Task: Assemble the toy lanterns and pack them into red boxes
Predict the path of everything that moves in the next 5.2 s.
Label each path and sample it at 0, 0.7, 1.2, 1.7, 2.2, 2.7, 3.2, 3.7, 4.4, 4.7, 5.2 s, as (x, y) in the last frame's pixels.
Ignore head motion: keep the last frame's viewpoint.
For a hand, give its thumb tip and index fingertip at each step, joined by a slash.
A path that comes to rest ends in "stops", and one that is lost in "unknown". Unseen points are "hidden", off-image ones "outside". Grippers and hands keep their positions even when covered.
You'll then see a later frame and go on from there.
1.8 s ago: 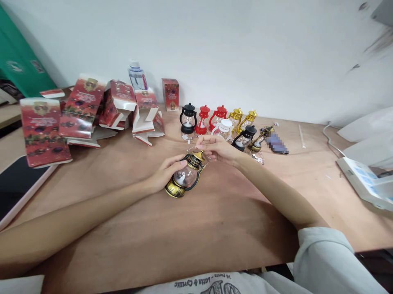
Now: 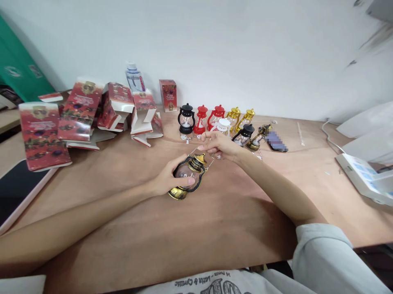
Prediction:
antique gold and black toy lantern: (187, 177) (187, 180) (190, 183) (185, 173) (187, 170) (189, 164) (187, 166) (186, 166) (190, 166) (190, 169) (190, 165)
left hand: (197, 181)/(196, 167) (198, 180)/(196, 171) (199, 177)/(198, 173) (195, 168)/(194, 164) (187, 166)/(192, 161) (168, 147)/(173, 143) (197, 181)/(196, 155) (196, 178)/(192, 164) (197, 182)/(196, 160) (197, 183)/(195, 168) (198, 179)/(196, 159)
right hand: (196, 153)/(205, 141) (191, 156)/(198, 157) (195, 149)/(204, 150) (202, 173)/(192, 175) (190, 167)/(185, 152) (194, 169)/(184, 150) (189, 151)/(192, 151) (188, 168)/(191, 171) (193, 146)/(200, 153) (195, 145)/(203, 149) (196, 161)/(201, 165)

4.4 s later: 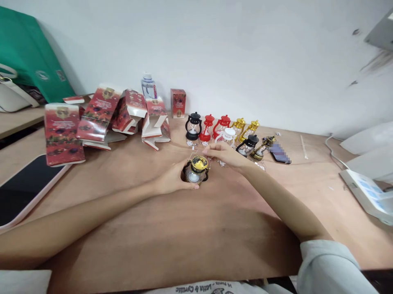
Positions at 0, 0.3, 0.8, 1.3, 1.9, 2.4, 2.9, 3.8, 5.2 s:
antique gold and black toy lantern: (196, 171) (196, 174) (195, 170) (196, 172) (208, 155) (209, 159) stops
red printed cardboard box: (155, 118) (155, 118) (155, 118) (155, 118) (142, 101) (199, 124) (187, 184) (199, 174) (190, 191)
left hand: (201, 187)/(201, 166) (202, 188)/(200, 173) (203, 185)/(201, 165) (174, 173)/(184, 165) (133, 100)/(125, 102) (157, 115)/(158, 120) (189, 201)/(203, 134) (192, 206)/(202, 152) (188, 159)/(171, 165)
right hand: (201, 152)/(207, 159) (204, 151)/(210, 156) (204, 166)/(209, 171) (193, 180)/(190, 158) (205, 164)/(207, 144) (218, 149)/(247, 107) (200, 194)/(219, 133) (214, 192)/(211, 140) (206, 229)/(214, 191)

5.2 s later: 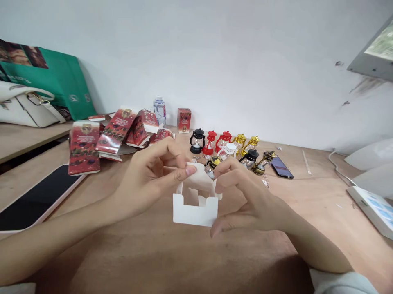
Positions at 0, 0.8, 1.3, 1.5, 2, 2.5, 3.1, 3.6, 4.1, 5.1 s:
red printed cardboard box: (196, 198) (202, 190) (209, 185) (207, 177) (202, 180) (202, 175) (198, 175) (214, 155) (217, 157) (221, 141)
left hand: (195, 170)/(181, 175) (199, 176)/(184, 174) (205, 192)/(207, 164) (202, 186)/(210, 147) (200, 181)/(203, 136) (192, 187)/(206, 156) (197, 181)/(206, 150) (219, 151)/(228, 138) (218, 154)/(225, 131) (220, 153)/(226, 114)
right hand: (210, 236)/(217, 199) (212, 178)/(223, 172) (216, 169)/(220, 162) (208, 195)/(216, 155) (208, 191)/(214, 149) (207, 192)/(223, 149) (201, 190)/(209, 150) (222, 158)/(233, 128) (221, 159)/(231, 143) (246, 125)/(236, 118)

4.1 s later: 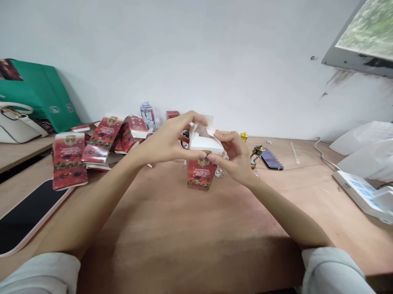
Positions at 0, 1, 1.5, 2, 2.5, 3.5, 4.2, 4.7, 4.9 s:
red printed cardboard box: (203, 158) (205, 141) (196, 141) (193, 146) (192, 147) (193, 146) (200, 127) (200, 126) (197, 124)
left hand: (203, 154)/(208, 131) (206, 153)/(207, 115) (198, 150)/(197, 126) (198, 149)/(192, 111) (198, 152)/(196, 113) (200, 153)/(193, 120) (207, 143)/(197, 110) (204, 140)/(202, 120) (202, 138)/(194, 109)
right hand: (207, 159)/(215, 142) (225, 124)/(217, 118) (208, 118)/(211, 114) (205, 128)/(204, 123) (204, 130)/(206, 121) (206, 134)/(208, 130) (213, 120)/(213, 115) (210, 120)/(210, 121) (215, 115)/(205, 121)

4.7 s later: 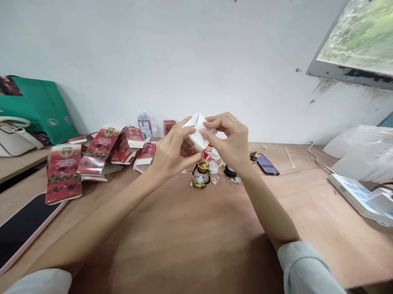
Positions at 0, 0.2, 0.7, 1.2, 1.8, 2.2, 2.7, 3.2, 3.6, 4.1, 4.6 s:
red printed cardboard box: (194, 136) (191, 134) (190, 135) (213, 152) (189, 134) (174, 166) (181, 174) (176, 176) (182, 156) (175, 162) (175, 198)
left hand: (200, 149)/(196, 130) (197, 147)/(188, 121) (198, 149)/(190, 109) (209, 173)/(215, 138) (180, 118)/(174, 131) (179, 118)/(169, 110) (175, 176)/(184, 152) (171, 143)/(159, 154) (183, 139)/(175, 154) (175, 153)/(189, 115) (168, 165)/(187, 150)
right hand: (204, 130)/(204, 131) (208, 125)/(199, 131) (207, 120)/(209, 117) (216, 116)/(203, 127) (190, 137)/(193, 141) (197, 135)/(202, 160) (197, 147)/(198, 144) (198, 143)/(192, 141) (200, 139)/(194, 133) (196, 143)/(189, 137) (201, 148)/(200, 146)

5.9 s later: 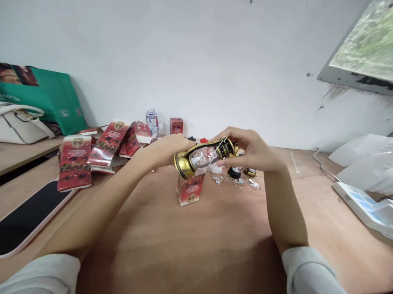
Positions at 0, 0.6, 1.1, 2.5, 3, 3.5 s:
antique gold and black toy lantern: (203, 158) (210, 157) (203, 162) (197, 166) (193, 177) (195, 178)
left hand: (190, 157)/(189, 159) (195, 151)/(190, 157) (192, 153)/(196, 153) (182, 172)/(189, 160) unknown
right hand: (218, 168)/(213, 150) (216, 164)/(219, 154) (205, 163)/(200, 146) (200, 177)/(188, 159) (193, 181)/(199, 175) (211, 167)/(207, 169)

